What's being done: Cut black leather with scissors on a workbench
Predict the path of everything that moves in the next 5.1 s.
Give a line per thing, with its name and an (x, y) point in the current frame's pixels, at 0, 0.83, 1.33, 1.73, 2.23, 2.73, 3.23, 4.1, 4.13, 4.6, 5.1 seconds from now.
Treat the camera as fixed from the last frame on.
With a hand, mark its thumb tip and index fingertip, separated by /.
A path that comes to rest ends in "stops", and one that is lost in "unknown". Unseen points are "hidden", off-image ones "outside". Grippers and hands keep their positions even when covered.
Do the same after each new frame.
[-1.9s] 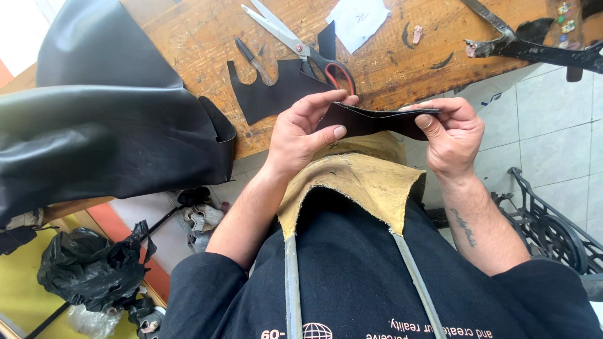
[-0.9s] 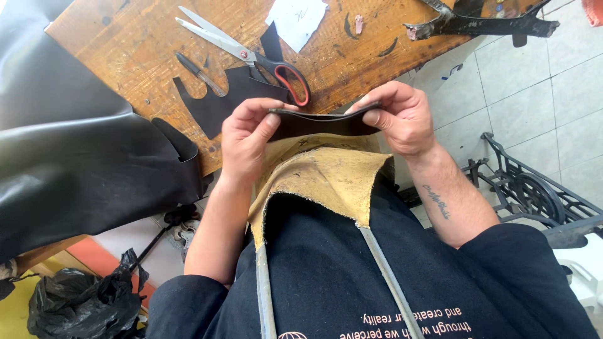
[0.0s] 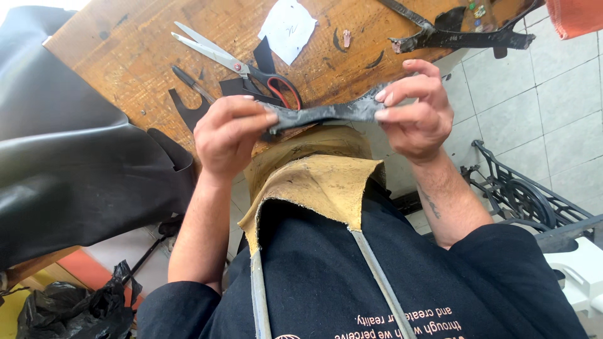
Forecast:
curved black leather strip: (325, 121) (317, 5) (304, 32) (263, 167) (212, 243) (171, 266) (102, 199) (119, 181) stops
worn gray-black leather template: (330, 112) (321, 59) (317, 33) stops
scissors with red and black handles: (241, 68) (241, 68) (241, 68) (241, 68) (241, 68) (241, 68) (219, 82) (191, 101) (190, 103) (195, 103) (203, 101)
notched black leather offcut: (220, 97) (220, 97) (220, 97) (220, 97) (220, 97) (220, 97) (220, 97) (198, 137) (198, 136) (200, 140) (179, 155)
left hand: (263, 118)/(274, 117) (295, 29)/outside (291, 45)/(285, 35) (248, 177)/(247, 163) (202, 254)/(204, 246) (153, 270)/(154, 262) (107, 202)/(99, 193) (206, 133)/(161, 116) (206, 133)/(162, 118) (209, 143)/(179, 123) unknown
right hand: (376, 100)/(380, 112) (345, 23)/outside (330, 41)/(333, 33) (280, 157)/(276, 149) (217, 232)/(213, 229) (198, 251)/(195, 250) (217, 141)/(215, 132) (268, 104)/(273, 93) (269, 104)/(274, 92) (273, 108)/(277, 99) (265, 105)/(280, 97)

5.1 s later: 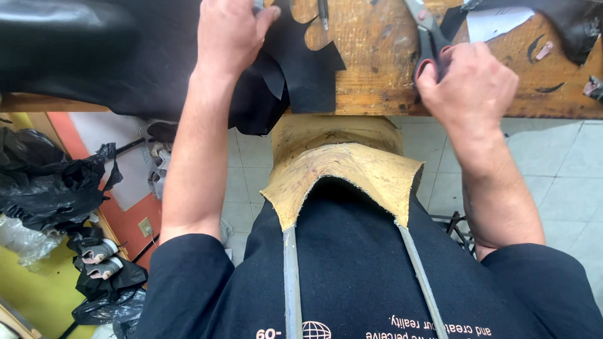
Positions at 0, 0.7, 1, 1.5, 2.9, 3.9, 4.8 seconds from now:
scissors with red and black handles: (424, 19) (364, 75) (366, 100) (392, 141) (342, 190) (341, 178) (345, 175)
notched black leather offcut: (352, 67) (314, 70) (324, 88) (372, 111) (338, 119) (337, 134) (340, 135)
right hand: (428, 62)/(448, 62) (338, 112)/(359, 109) (336, 131)/(356, 128) (350, 150)/(368, 151) (332, 212)/(336, 211) (332, 203)/(337, 199) (336, 202)/(341, 195)

